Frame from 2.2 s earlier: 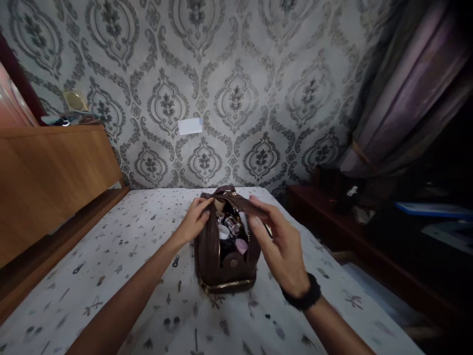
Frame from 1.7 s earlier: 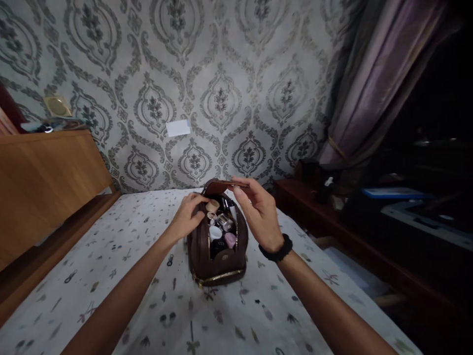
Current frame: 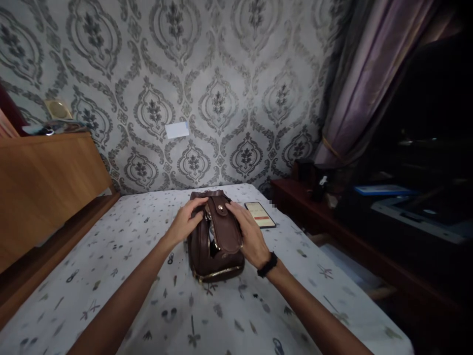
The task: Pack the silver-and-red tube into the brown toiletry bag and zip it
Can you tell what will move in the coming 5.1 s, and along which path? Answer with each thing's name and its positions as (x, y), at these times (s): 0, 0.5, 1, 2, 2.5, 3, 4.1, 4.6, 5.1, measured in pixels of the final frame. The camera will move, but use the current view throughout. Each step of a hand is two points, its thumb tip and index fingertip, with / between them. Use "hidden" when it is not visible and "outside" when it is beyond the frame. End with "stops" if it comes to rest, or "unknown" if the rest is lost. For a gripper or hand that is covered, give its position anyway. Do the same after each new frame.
left hand: (202, 213)/(209, 200) (209, 213)/(209, 201) (213, 209)/(211, 207) (213, 223)/(220, 218) (207, 222)/(212, 212) (224, 251)/(214, 214) (217, 242)/(227, 228) (220, 246)/(228, 232) (218, 193)/(214, 182)
right hand: (229, 228)/(224, 205) (232, 234)/(224, 216) (237, 216)/(232, 200) (228, 216)/(227, 199) (232, 230)/(229, 210) (229, 236)/(225, 216) (224, 252)/(236, 216) (220, 251)/(226, 217) (218, 249)/(219, 226)

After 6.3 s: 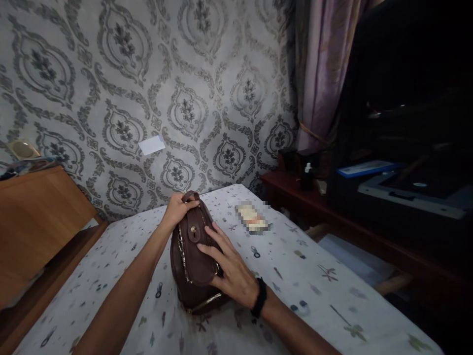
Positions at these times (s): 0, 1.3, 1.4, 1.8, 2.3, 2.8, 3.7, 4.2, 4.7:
left hand: (200, 202)/(194, 205) (179, 208)/(178, 213) (179, 209)/(177, 215) (176, 208)/(176, 215) (177, 211)/(176, 220) (178, 212)/(176, 221) (176, 222)/(175, 231) (204, 213)/(199, 215) (203, 211)/(197, 218)
right hand: (200, 273)/(197, 248) (200, 272)/(196, 243) (199, 273)/(196, 243) (199, 273)/(195, 243) (198, 276)/(184, 229) (208, 267)/(185, 240) (205, 273)/(186, 240) (207, 276)/(205, 233) (210, 274)/(204, 236)

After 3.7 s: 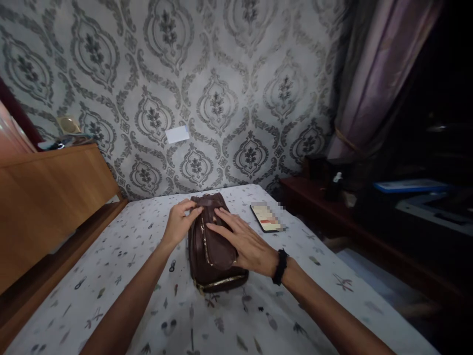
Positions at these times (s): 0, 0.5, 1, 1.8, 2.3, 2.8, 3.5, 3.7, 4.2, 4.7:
left hand: (201, 207)/(198, 216) (225, 204)/(220, 205) (226, 202)/(219, 207) (211, 200)/(210, 194) (201, 209)/(199, 210) (200, 211)/(193, 219) (218, 214)/(222, 201) (226, 209)/(225, 213) (226, 210)/(220, 216) (216, 215)/(218, 207)
right hand: (221, 257)/(207, 225) (223, 260)/(225, 222) (224, 260)/(223, 225) (216, 264)/(212, 230) (222, 253)/(208, 240) (221, 254)/(210, 245) (225, 259)/(218, 244) (229, 259)/(219, 244) stops

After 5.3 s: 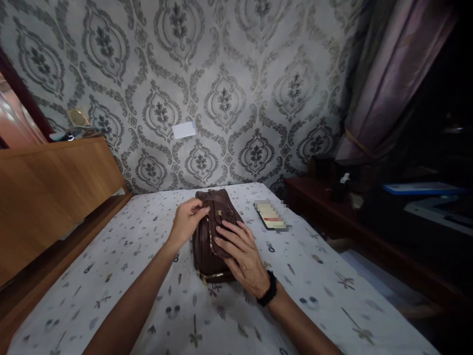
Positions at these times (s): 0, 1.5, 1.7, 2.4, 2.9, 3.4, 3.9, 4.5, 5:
left hand: (209, 207)/(205, 213) (208, 206)/(206, 213) (208, 209)/(207, 213) (209, 216)/(206, 224) (233, 211)/(233, 215) (234, 211)/(232, 212) (224, 219)/(230, 213) (207, 217)/(208, 221) (207, 227)/(209, 216)
right hand: (226, 249)/(214, 242) (221, 249)/(210, 244) (221, 248)/(209, 245) (220, 250)/(210, 244) (229, 255)/(222, 242) (237, 250)/(224, 242) (237, 252)/(223, 243) (222, 250)/(212, 246) (223, 250)/(210, 246)

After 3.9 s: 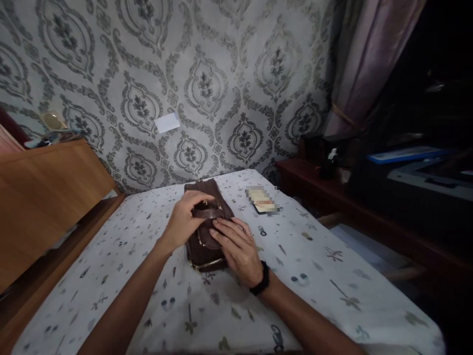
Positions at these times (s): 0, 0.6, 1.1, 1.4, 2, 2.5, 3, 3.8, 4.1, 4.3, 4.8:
left hand: (208, 208)/(213, 201) (192, 208)/(193, 212) (193, 218)/(194, 206) (191, 224)/(195, 207) (189, 208)/(191, 214) (190, 208)/(189, 215) (193, 207)/(187, 216) (193, 216)/(193, 224) (191, 216)/(193, 221) (191, 216)/(194, 219) (191, 223)/(196, 213)
right hand: (223, 238)/(208, 232) (207, 239)/(197, 236) (209, 239)/(197, 237) (200, 246)/(194, 237) (202, 241)/(194, 236) (204, 240)/(195, 239) (204, 241)/(197, 239) (204, 242)/(197, 238) (207, 243)/(198, 239) stops

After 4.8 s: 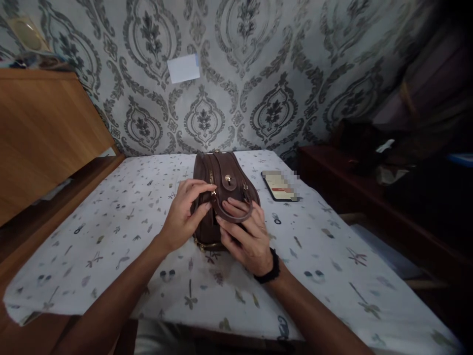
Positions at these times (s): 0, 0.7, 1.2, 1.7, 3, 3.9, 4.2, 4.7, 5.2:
brown toiletry bag: (224, 200) (226, 201) (225, 203) (224, 203) (235, 203) (232, 199) (234, 200) (229, 200) (227, 200)
left hand: (209, 200)/(217, 189) (212, 187)/(210, 195) (211, 196)/(210, 207) (211, 207)/(210, 215) (238, 205)/(243, 186) (237, 208)/(244, 190) (236, 209)/(245, 193) (235, 212)/(243, 199) (236, 211)/(241, 199)
right hand: (225, 223)/(213, 221) (226, 223)/(214, 221) (226, 223)/(216, 222) (227, 229)/(219, 221) (250, 218)/(264, 191) (253, 215)/(259, 188) (258, 211)/(251, 192) (262, 201)/(249, 194) (260, 216)/(246, 212)

